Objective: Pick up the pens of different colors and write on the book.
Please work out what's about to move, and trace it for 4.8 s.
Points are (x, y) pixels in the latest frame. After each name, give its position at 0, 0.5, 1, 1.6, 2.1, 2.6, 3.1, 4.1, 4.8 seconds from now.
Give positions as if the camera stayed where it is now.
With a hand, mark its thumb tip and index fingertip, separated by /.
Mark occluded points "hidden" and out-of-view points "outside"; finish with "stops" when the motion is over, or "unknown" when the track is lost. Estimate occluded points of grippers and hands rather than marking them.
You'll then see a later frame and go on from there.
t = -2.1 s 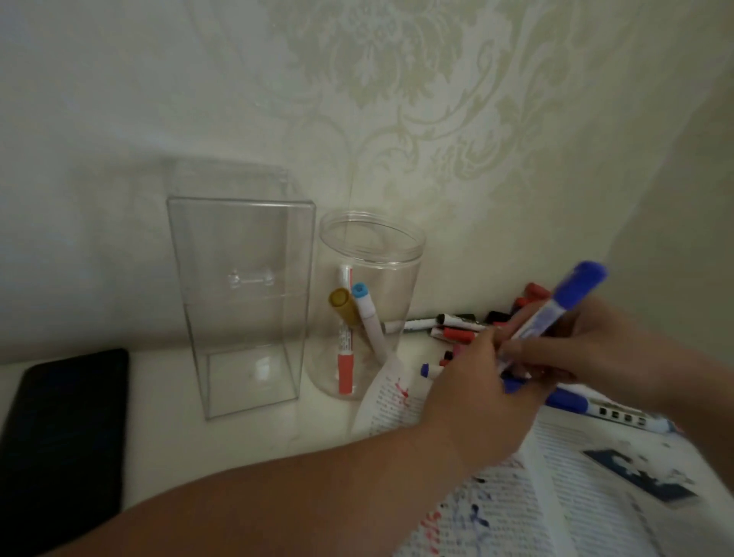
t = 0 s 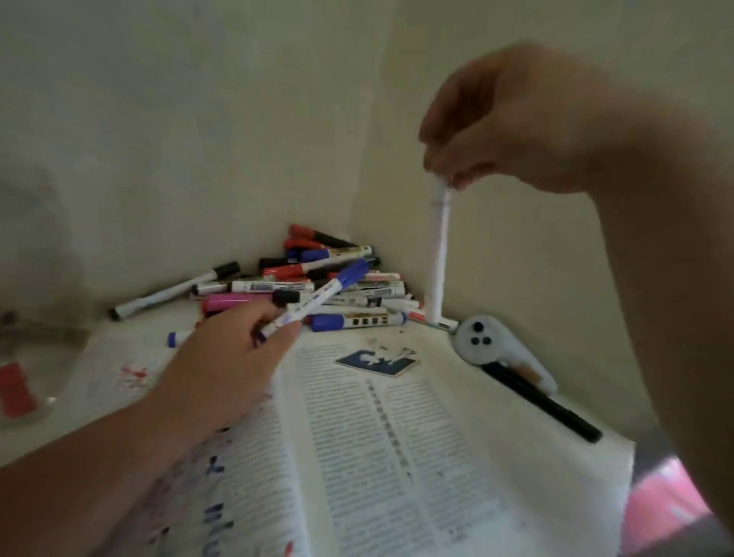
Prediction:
blue whiteboard marker with blue lettering: (315, 299) (305, 316) (304, 303) (395, 319) (364, 305) (391, 280) (350, 307) (355, 307) (356, 307)
white marker with light blue ends: (437, 243) (493, 378) stops
left hand: (298, 318)/(286, 340) (294, 316)/(298, 307) (303, 321)/(286, 298) (298, 344)/(308, 342) (306, 329)/(312, 322) (267, 298)/(285, 287) (274, 298)/(286, 293) (288, 315)/(297, 308) (288, 336)/(289, 309)
right hand: (422, 161)/(419, 136) (430, 316)/(412, 311) (337, 304)/(330, 290) (374, 334)/(373, 306) (339, 341)/(331, 275) (363, 266)/(338, 298) (312, 326)/(317, 333) (317, 333)/(321, 336) (319, 330)/(324, 335)

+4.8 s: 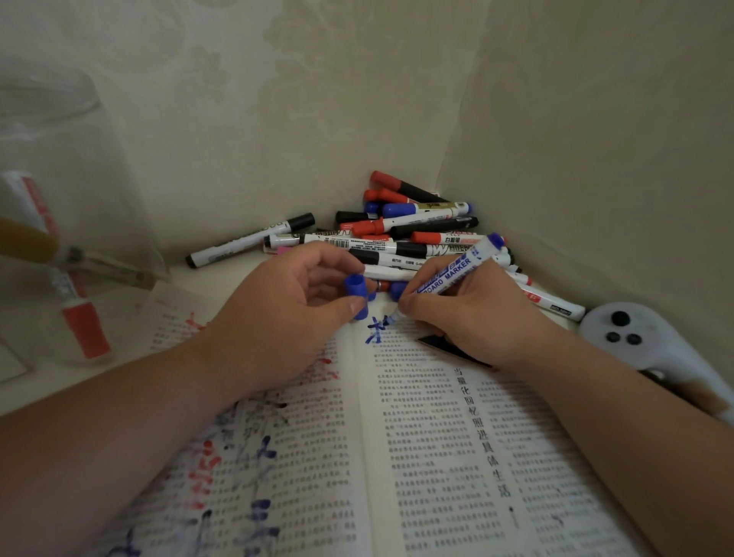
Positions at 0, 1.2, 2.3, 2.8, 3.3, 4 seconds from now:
blue whiteboard marker with blue lettering: (450, 276) (452, 280) (483, 262) (428, 295) (409, 295) (366, 281)
left hand: (363, 304)/(366, 272) (379, 309)/(379, 289) (402, 345)/(397, 325) (406, 347)/(412, 332) (403, 352)/(400, 344) (378, 260)/(361, 258)
right hand: (400, 300)/(406, 307) (398, 312)/(406, 318) (419, 290)/(431, 293) (443, 244)/(437, 237) (403, 263)/(437, 215) (402, 325)/(426, 318)

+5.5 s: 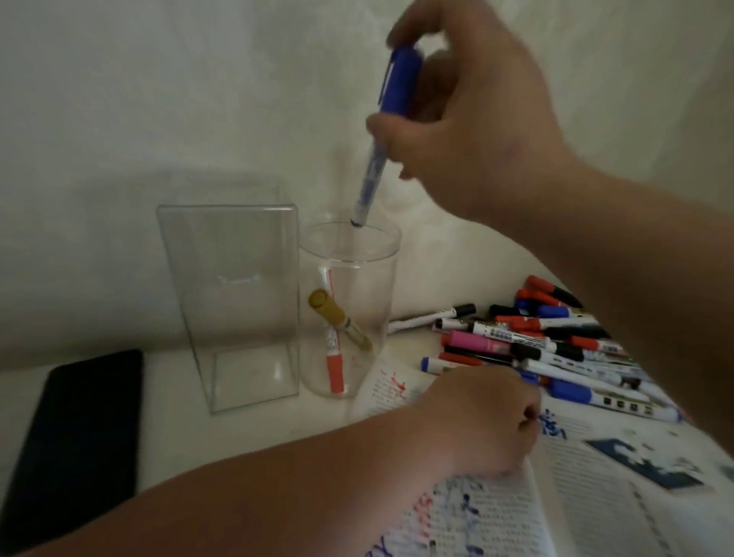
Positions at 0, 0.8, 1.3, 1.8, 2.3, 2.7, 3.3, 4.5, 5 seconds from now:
blue whiteboard marker with blue lettering: (384, 138) (355, 322) stops
blue-capped marker with gold label: (464, 370) (464, 370) (596, 355) (604, 391) outside (647, 393) (642, 391) (650, 398) (670, 393)
left hand: (542, 413)/(527, 420) (553, 397)/(552, 399) (590, 407)/(562, 358) (595, 411)/(596, 396) (538, 390)/(574, 358) (564, 413)/(570, 385) (550, 395)/(568, 381) (560, 421)/(567, 393) (576, 442)/(582, 427)
right hand: (369, 116)/(390, 55) (505, 368)/(508, 373) (578, 392)/(581, 393) (613, 396)/(595, 388) (694, 346)/(721, 378) (605, 409)/(603, 404) (599, 402)/(617, 408) (603, 413)/(626, 420) (625, 411)/(653, 420)

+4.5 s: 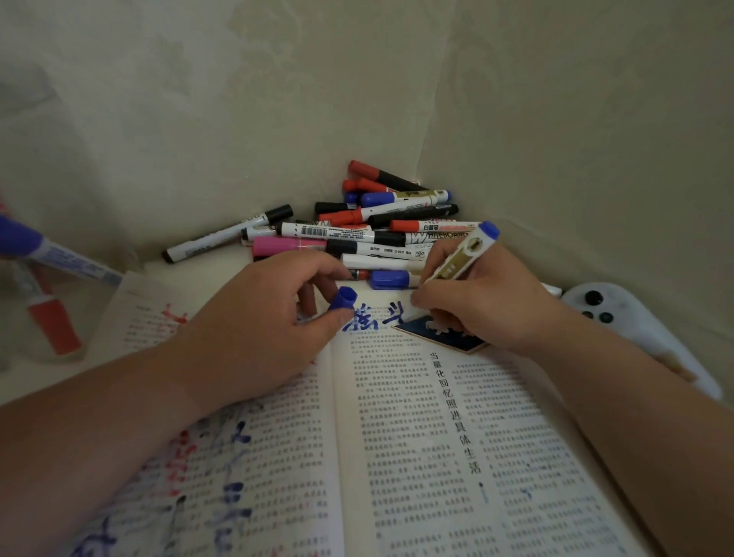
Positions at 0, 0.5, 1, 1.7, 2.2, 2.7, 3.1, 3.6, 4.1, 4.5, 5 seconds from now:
blue-capped marker with gold label: (454, 266) (469, 257) (447, 253) (407, 270) (399, 269) (394, 284) (386, 291) (420, 265) outside (37, 217) (37, 217)
blue-capped marker with gold label: (407, 279) (407, 279) (407, 279) (407, 279) (407, 279) (407, 279) (407, 279) (407, 279) (407, 279) (407, 279) (389, 278)
left hand: (355, 313)/(360, 280) (367, 331)/(367, 314) (383, 349)/(379, 333) (384, 343)/(382, 324) (384, 342)/(387, 323) (385, 343)/(375, 335) (388, 340)/(375, 336) (374, 329)/(373, 316) (361, 311)/(356, 320) (365, 315)/(354, 330) (369, 312)/(356, 323)
right hand: (409, 293)/(426, 294) (427, 285)/(448, 287) (396, 288)/(410, 286) (372, 268)/(374, 226) (377, 280)/(391, 155) (404, 239)/(396, 195) (388, 249)/(376, 205) (398, 212)/(418, 141) unknown

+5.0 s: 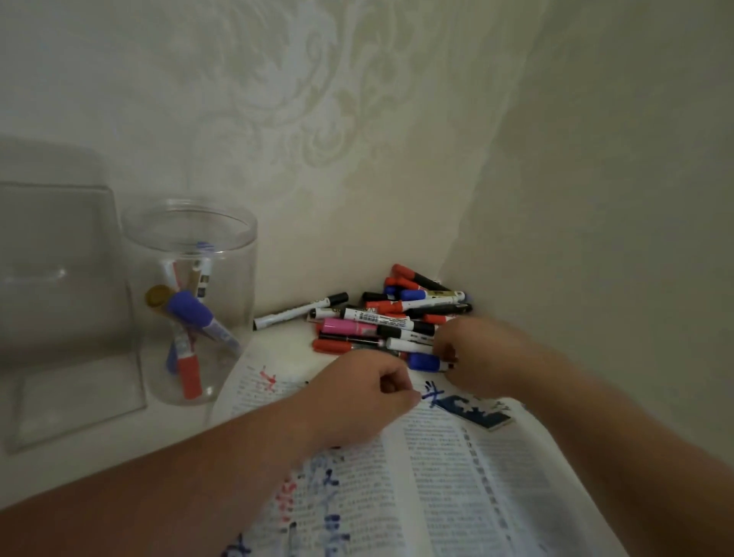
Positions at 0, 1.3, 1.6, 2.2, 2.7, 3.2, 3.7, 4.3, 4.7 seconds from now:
blue-capped marker with gold label: (436, 364) (469, 355) (470, 354) (471, 355) (471, 369) (460, 373) (461, 366) (460, 373) (460, 378)
left hand: (422, 389)/(411, 396) (440, 373)/(447, 371) (450, 368)/(453, 370) (447, 369)/(448, 373) (381, 353)/(395, 317) (400, 381)/(416, 341) (407, 383)/(415, 363) (413, 384)/(421, 366) (414, 383)/(423, 366)
right hand: (454, 365)/(438, 363) (431, 360)/(431, 357) (439, 353)/(437, 355) (436, 361)/(438, 352) (432, 391)/(431, 382) (417, 391)/(425, 390) (421, 382)/(434, 388) (421, 389)/(432, 395) (418, 403)/(430, 404)

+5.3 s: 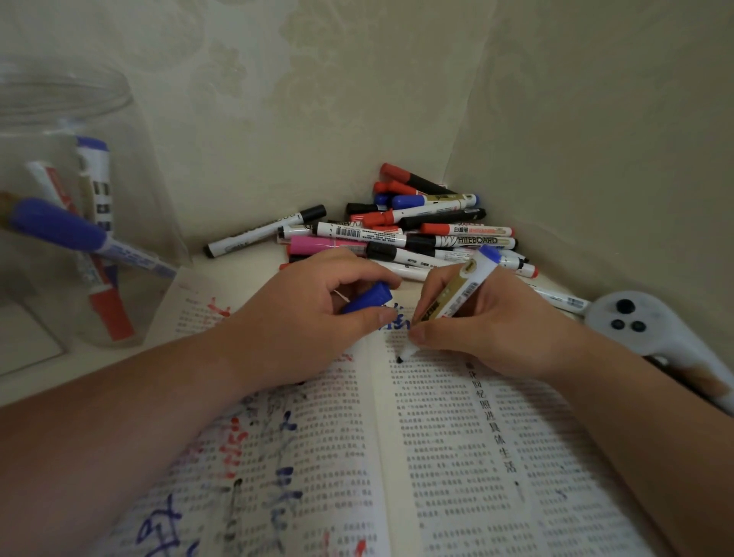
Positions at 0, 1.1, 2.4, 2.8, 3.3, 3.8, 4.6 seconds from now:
blue-capped marker with gold label: (453, 297) (450, 289) (427, 293) (408, 300) (602, 368) (610, 370) hidden
white marker with red label and black end: (555, 299) (555, 299) (555, 299) (555, 299) (555, 299) (551, 285) (450, 283)
left hand: (396, 311)/(409, 282) (417, 353)/(426, 317) (418, 348)/(422, 327) (433, 350)/(428, 326) (419, 339)/(418, 331) (409, 332)/(416, 322) (427, 322)/(434, 251)
right hand: (403, 331)/(422, 328) (412, 278)/(418, 244) (426, 250)/(435, 207) (396, 272)/(392, 210) (520, 305)/(508, 304) (537, 263)/(530, 257) (428, 303)/(408, 283)

